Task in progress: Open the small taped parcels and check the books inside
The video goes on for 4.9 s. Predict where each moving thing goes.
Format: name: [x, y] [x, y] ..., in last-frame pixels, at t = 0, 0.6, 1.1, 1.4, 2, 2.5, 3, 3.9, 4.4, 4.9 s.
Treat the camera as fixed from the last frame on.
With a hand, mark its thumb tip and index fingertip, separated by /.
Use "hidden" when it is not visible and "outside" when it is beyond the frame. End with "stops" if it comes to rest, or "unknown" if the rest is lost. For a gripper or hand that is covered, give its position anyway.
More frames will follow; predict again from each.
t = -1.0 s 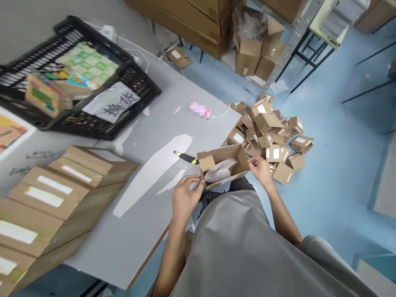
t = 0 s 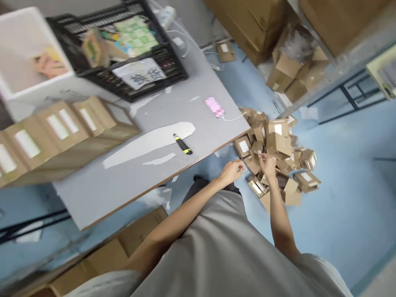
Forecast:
small taped parcel with white labels: [9, 165] [9, 165] [9, 165] [9, 165] [9, 165] [0, 162] outside [125, 181] [130, 184] [133, 181]
left hand: [240, 168]/[245, 171] [129, 193]/[138, 188] [27, 230]/[46, 221] [0, 224]/[21, 215] outside [17, 169]/outside outside [106, 209]/[99, 182] [121, 206]/[83, 203] [121, 205]/[93, 196]
right hand: [260, 156]/[258, 156] [156, 163]/[162, 161] [70, 203]/[80, 200] [51, 190]/[60, 189] [31, 189]/[41, 188] outside/[19, 188] outside/[19, 197] [127, 178]/[137, 175] [144, 187]/[152, 169] [141, 190]/[148, 172]

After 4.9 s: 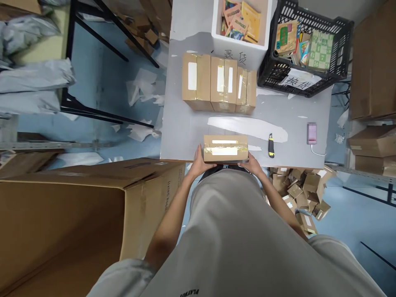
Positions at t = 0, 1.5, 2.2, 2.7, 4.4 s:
small taped parcel with white labels: [226, 149] [227, 145] [223, 145] stops
left hand: [217, 165]/[201, 143] [209, 157]/[201, 146] [198, 154]/[201, 152] [202, 155]/[203, 151] [201, 153]/[202, 149]
right hand: [237, 164]/[242, 151] [241, 156]/[242, 148] [246, 155]/[244, 153] [240, 157]/[238, 155] [238, 155]/[239, 149]

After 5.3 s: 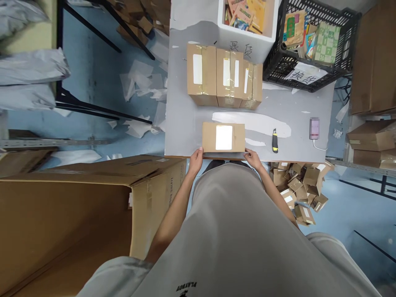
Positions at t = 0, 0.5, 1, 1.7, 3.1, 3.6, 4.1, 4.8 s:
small taped parcel with white labels: [223, 138] [221, 139] [221, 141] [242, 141] [239, 142] [247, 140] [227, 142] [246, 143]
left hand: [202, 145]/[206, 150] [195, 138]/[201, 139] [199, 142]/[201, 140] [221, 143]/[220, 141] [217, 142]/[215, 141] [224, 142]/[222, 142] [206, 145]/[204, 140] [247, 152]/[253, 149]
right hand: [243, 153]/[240, 149] [243, 143]/[244, 137] [238, 148]/[236, 141] [266, 139]/[262, 137] [254, 143]/[256, 141] [260, 144]/[262, 140] [245, 143]/[246, 145] [268, 141]/[268, 144]

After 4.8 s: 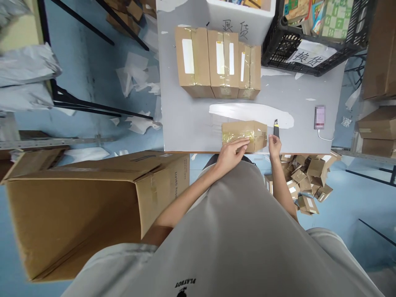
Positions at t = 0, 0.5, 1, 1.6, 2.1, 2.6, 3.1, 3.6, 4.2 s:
small taped parcel with white labels: [244, 136] [250, 136] [239, 135] [224, 135] [210, 131] [207, 131] [224, 133] [218, 133] [218, 133]
left hand: [244, 146]/[250, 142] [250, 152]/[257, 146] [226, 140]/[228, 138] [205, 134]/[205, 136] [181, 132]/[179, 128] [190, 133]/[191, 130] [212, 137]/[205, 125] [277, 130]/[277, 130] [303, 130]/[302, 130]
right hand: [268, 133]/[268, 136] [270, 136]/[267, 137] [261, 134]/[262, 137] [239, 137]/[240, 135] [226, 132]/[233, 125] [217, 138]/[222, 127] [242, 141]/[243, 135] [289, 133]/[283, 130] [310, 121]/[310, 116]

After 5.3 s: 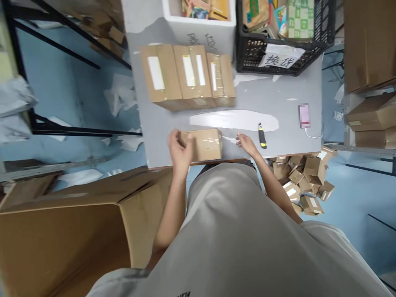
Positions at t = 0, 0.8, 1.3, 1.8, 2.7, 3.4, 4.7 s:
small taped parcel with white labels: [202, 144] [210, 137] [212, 140] [209, 132] [191, 135] [208, 138] [204, 140]
row of three taped parcels: [187, 76] [187, 76] [187, 76] [187, 76] [187, 76] [187, 76] [213, 87]
left hand: [190, 134]/[178, 128] [186, 142]/[191, 143] [188, 127]/[192, 129] [183, 129]/[187, 130] [159, 139]/[160, 132] [188, 140]/[186, 137] [187, 100]/[179, 91]
right hand: [235, 130]/[232, 137] [216, 152]/[222, 145] [223, 122]/[225, 128] [222, 127]/[225, 125] [212, 131]/[216, 135] [223, 135]/[226, 135] [245, 100]/[245, 97]

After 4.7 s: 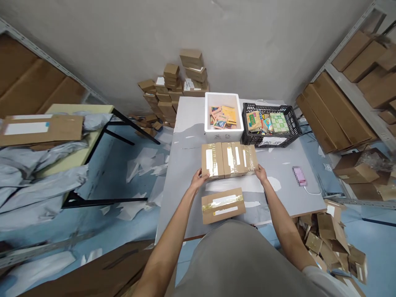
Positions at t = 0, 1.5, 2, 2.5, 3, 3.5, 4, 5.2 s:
small taped parcel with white labels: [223, 205] [228, 201] [226, 202] [228, 201] [226, 200] [226, 199] [227, 199] [223, 202]
row of three taped parcels: [229, 160] [228, 152] stops
black and yellow utility knife: hidden [254, 186] [217, 211] [213, 209] [211, 208] [212, 207] [210, 207] [251, 195]
left hand: [212, 173]/[206, 166] [215, 211]/[213, 197] [212, 216]/[212, 199] [213, 217]/[212, 198] [212, 215]/[212, 197] [211, 215]/[211, 197] [212, 214]/[211, 196] [213, 211]/[204, 199]
right hand: [254, 168]/[253, 165] [256, 189]/[253, 186] [216, 211]/[222, 209] [214, 209]/[220, 205] [213, 209]/[219, 205] [213, 208]/[220, 204] [212, 208]/[217, 204] [249, 197]/[249, 194]

